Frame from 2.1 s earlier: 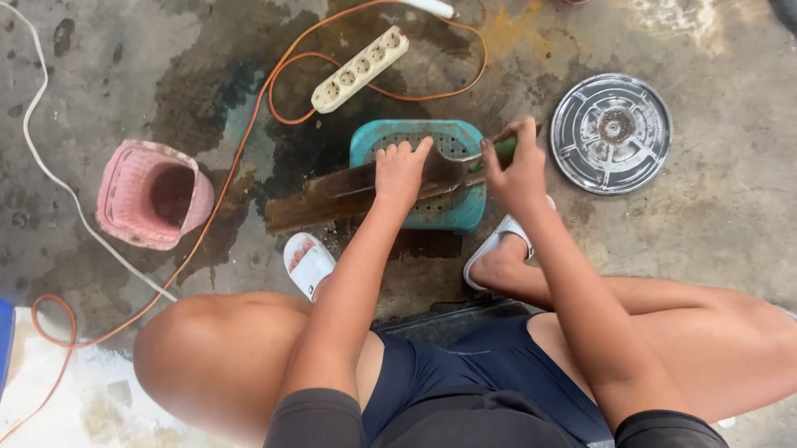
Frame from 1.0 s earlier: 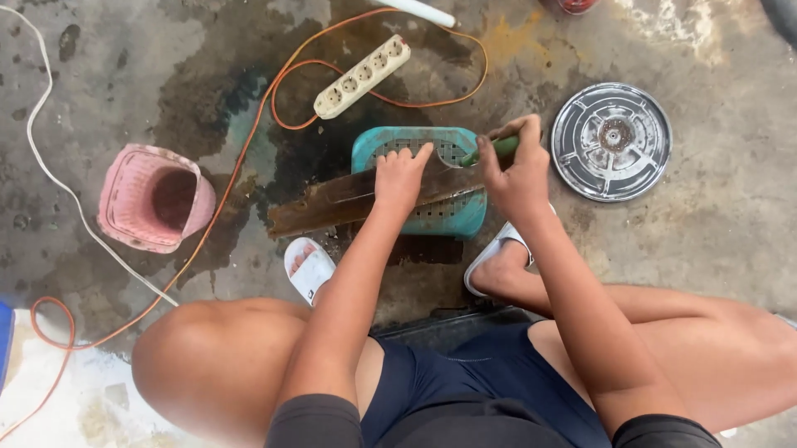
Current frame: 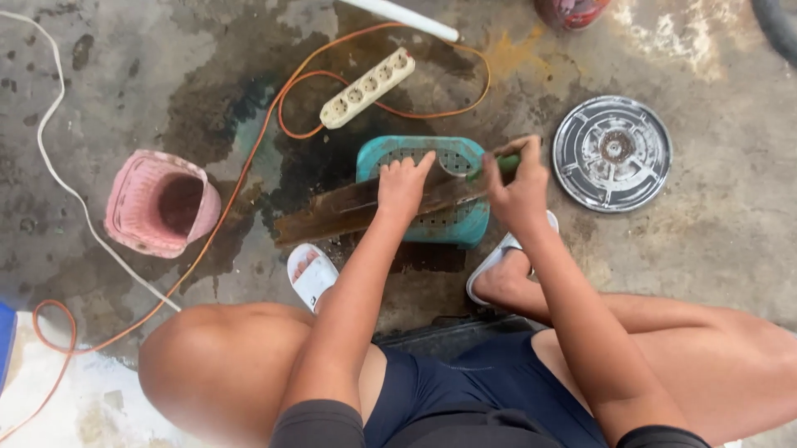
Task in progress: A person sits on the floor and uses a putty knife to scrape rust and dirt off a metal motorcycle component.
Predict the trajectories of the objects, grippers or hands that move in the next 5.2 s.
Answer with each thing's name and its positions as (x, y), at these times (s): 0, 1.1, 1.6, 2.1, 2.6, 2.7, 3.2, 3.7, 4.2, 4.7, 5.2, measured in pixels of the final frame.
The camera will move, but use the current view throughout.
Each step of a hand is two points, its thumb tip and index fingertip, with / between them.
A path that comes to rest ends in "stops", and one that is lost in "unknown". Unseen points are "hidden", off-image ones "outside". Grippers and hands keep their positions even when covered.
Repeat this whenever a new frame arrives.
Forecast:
green-handled putty knife: (479, 173) (483, 177) (493, 166) (486, 165) (493, 168) (497, 161) (507, 163) (505, 166) (503, 169) (503, 160) (501, 167)
right hand: (487, 156)/(506, 153) (485, 162)/(507, 157) (513, 144)/(536, 140) (494, 145)/(515, 141) (501, 149)/(520, 146) (509, 141)/(530, 139) (516, 143)/(537, 141) (513, 147)/(530, 144) (508, 148)/(527, 144) (507, 142)/(528, 134) (500, 147)/(518, 142)

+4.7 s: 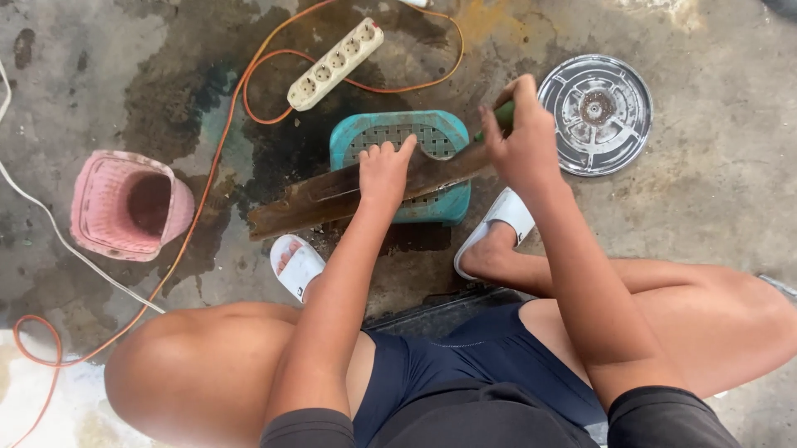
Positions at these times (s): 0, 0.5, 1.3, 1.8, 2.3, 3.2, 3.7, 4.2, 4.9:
rusty metal chain guard: (360, 188) (360, 187) (360, 193) (367, 196) (393, 195) stops
green-handled putty knife: (481, 133) (480, 140) (481, 145) (478, 172) (458, 184) (451, 170) (452, 165) (451, 166) (451, 175)
left hand: (393, 169)/(407, 136) (392, 169)/(411, 135) (391, 173)/(410, 138) (391, 193)/(399, 138) (403, 199)/(381, 148) (408, 201)/(380, 150) stops
right hand: (484, 113)/(505, 103) (478, 119)/(496, 112) (490, 118)/(509, 114) (472, 180)/(491, 165) (467, 207)/(466, 184) (452, 191)/(456, 170) (454, 185)/(459, 165) (453, 187)/(457, 169) (453, 196)/(461, 177)

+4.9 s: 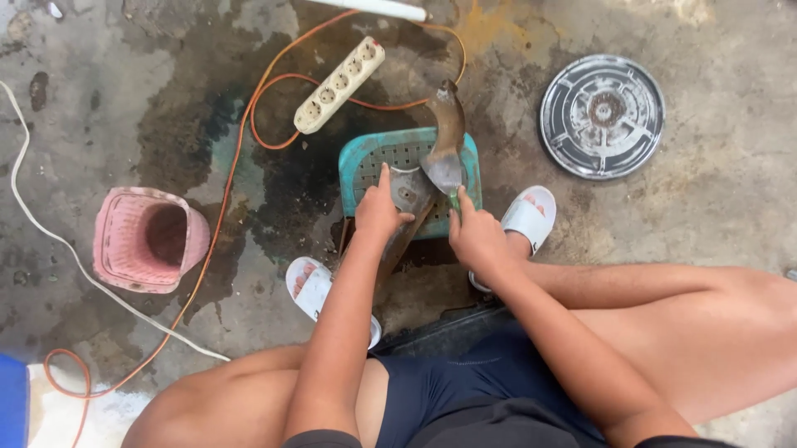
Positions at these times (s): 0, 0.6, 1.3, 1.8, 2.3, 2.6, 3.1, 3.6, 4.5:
rusty metal chain guard: (398, 212) (400, 213) (399, 211) (404, 208) (403, 212) (400, 208) (374, 212) (365, 207) (366, 208)
green-handled putty knife: (452, 190) (456, 182) (455, 190) (455, 185) (462, 174) (472, 188) (488, 199) (521, 187) (506, 182)
left hand: (412, 217)/(380, 166) (411, 220)/(382, 168) (409, 218)/(383, 169) (408, 213)/(385, 164) (408, 212)/(394, 168) (403, 212)/(394, 167) (380, 201)/(387, 165) (386, 207)/(394, 167) (390, 200)/(394, 165)
right hand: (455, 213)/(463, 191) (459, 203)/(463, 185) (459, 211)/(464, 190) (455, 208)/(462, 186) (470, 188)/(477, 175) (465, 200)/(466, 173) (477, 208)/(482, 187) (506, 165)/(513, 173) (510, 156)/(497, 186)

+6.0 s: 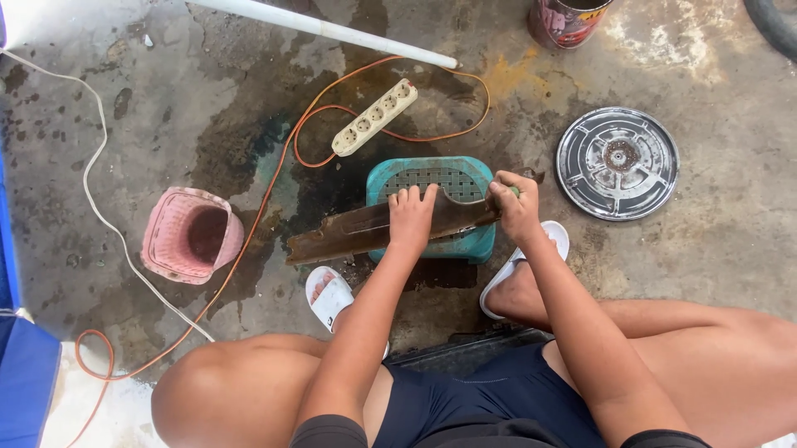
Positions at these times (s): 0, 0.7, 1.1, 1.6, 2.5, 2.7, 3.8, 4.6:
green-handled putty knife: (508, 194) (492, 200) (494, 199) (482, 194) (493, 171) (499, 178) (511, 186) (509, 183)
left hand: (421, 212)/(432, 186) (428, 224)/(417, 197) (443, 226)/(426, 187) (455, 209)/(433, 198) (455, 217)/(438, 205) (454, 216)/(436, 205) (448, 217)/(435, 212) (447, 214)/(436, 208)
right hand: (491, 182)/(491, 202) (474, 188)/(473, 210) (476, 189)/(473, 211) (466, 183)/(468, 208) (507, 108)/(497, 141) (524, 114)/(510, 142) (553, 130)/(534, 154) (550, 125)/(533, 153)

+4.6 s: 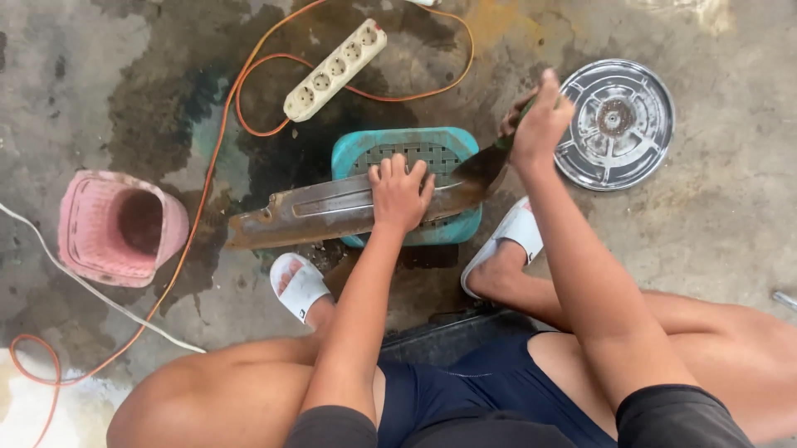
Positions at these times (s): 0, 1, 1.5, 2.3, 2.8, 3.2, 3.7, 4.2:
green-handled putty knife: (503, 144) (512, 137) (520, 133) (517, 136) (486, 144) (447, 115) (442, 107) (460, 91)
right hand: (553, 76)/(532, 109) (572, 78)/(537, 113) (597, 75)/(558, 106) (589, 68)/(546, 100) (507, 77)/(484, 119) (428, 91)/(436, 123) (422, 88)/(430, 116) (438, 70)/(446, 97)

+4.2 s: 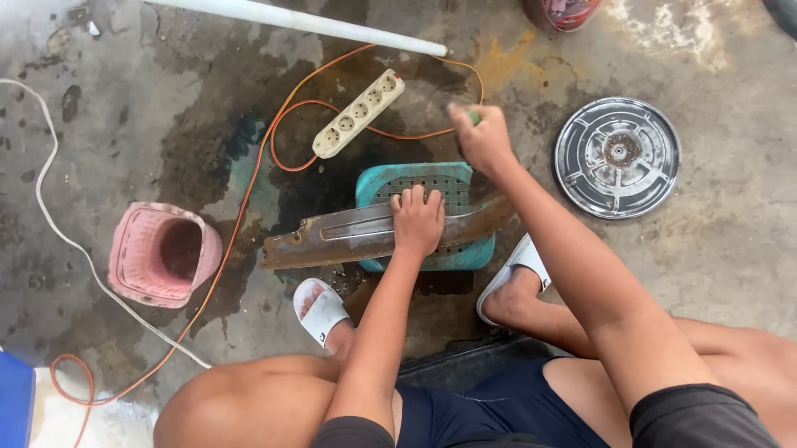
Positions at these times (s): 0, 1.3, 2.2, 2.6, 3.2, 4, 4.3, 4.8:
green-handled putty knife: (472, 127) (474, 146) (469, 152) (473, 152) (464, 151) (466, 138) (474, 152) (484, 157)
right hand: (452, 109)/(460, 133) (454, 127)/(466, 139) (449, 137)/(465, 151) (454, 137)/(467, 147) (446, 142)/(461, 151) (440, 133)/(457, 141) (453, 143)/(468, 150) (461, 140)/(479, 154)

